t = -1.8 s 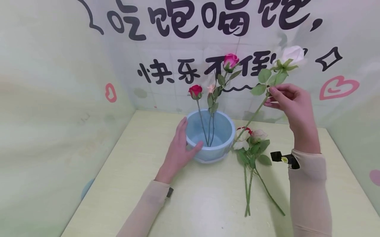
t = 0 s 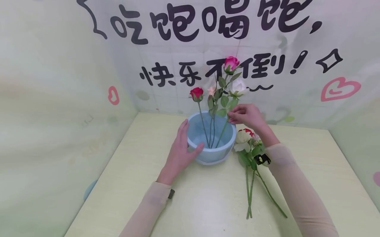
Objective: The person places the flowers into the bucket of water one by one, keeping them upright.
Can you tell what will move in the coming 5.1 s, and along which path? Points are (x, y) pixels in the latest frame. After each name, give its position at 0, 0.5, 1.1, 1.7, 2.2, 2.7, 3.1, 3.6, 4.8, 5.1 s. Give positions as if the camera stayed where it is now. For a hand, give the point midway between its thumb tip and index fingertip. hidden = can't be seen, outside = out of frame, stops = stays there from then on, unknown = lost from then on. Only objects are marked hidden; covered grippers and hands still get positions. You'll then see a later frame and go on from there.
cream rose: (253, 167) (253, 167) (253, 167) (253, 167) (253, 167) (253, 167) (254, 168) (255, 170) (269, 120) (263, 108)
right hand: (223, 114) (224, 116) (239, 117) (254, 148) (250, 159) (253, 162) (252, 168) (252, 169) (263, 125) (256, 110)

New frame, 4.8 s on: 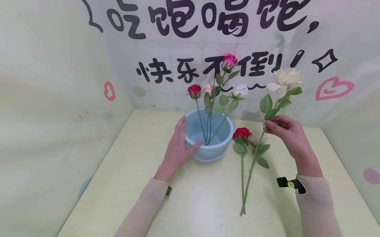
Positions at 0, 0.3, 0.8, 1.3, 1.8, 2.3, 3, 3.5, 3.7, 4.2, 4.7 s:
cream rose: (267, 118) (261, 107) (252, 94) (231, 108) (227, 110) stops
right hand: (260, 123) (254, 109) (244, 97) (223, 112) (220, 118) (220, 117) (234, 121) (249, 151) (248, 160) (250, 165) (249, 161)

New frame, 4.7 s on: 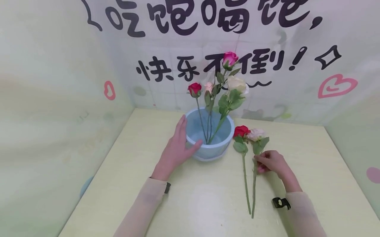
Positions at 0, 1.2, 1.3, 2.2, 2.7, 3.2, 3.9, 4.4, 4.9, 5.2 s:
pale pink rose: (256, 164) (270, 102) (269, 98) (236, 106) (232, 110) (230, 113) (231, 113) (230, 113) (232, 115) (233, 115)
right hand: (250, 160) (263, 101) (263, 97) (231, 105) (227, 112) (224, 116) (224, 118) (224, 119) (224, 120) (228, 119)

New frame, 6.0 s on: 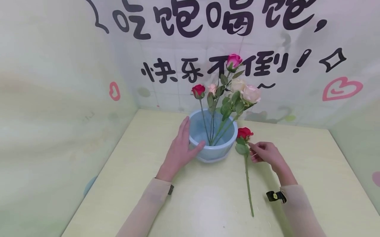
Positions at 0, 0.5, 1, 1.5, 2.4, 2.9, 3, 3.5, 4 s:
large red rose: (247, 169) (247, 169) (248, 169) (249, 168) (263, 137) (271, 112) (272, 108) (262, 99) (233, 111)
right hand: (244, 148) (242, 163) (242, 164) (242, 161) (257, 137) (263, 114) (263, 110) (253, 100) (227, 112)

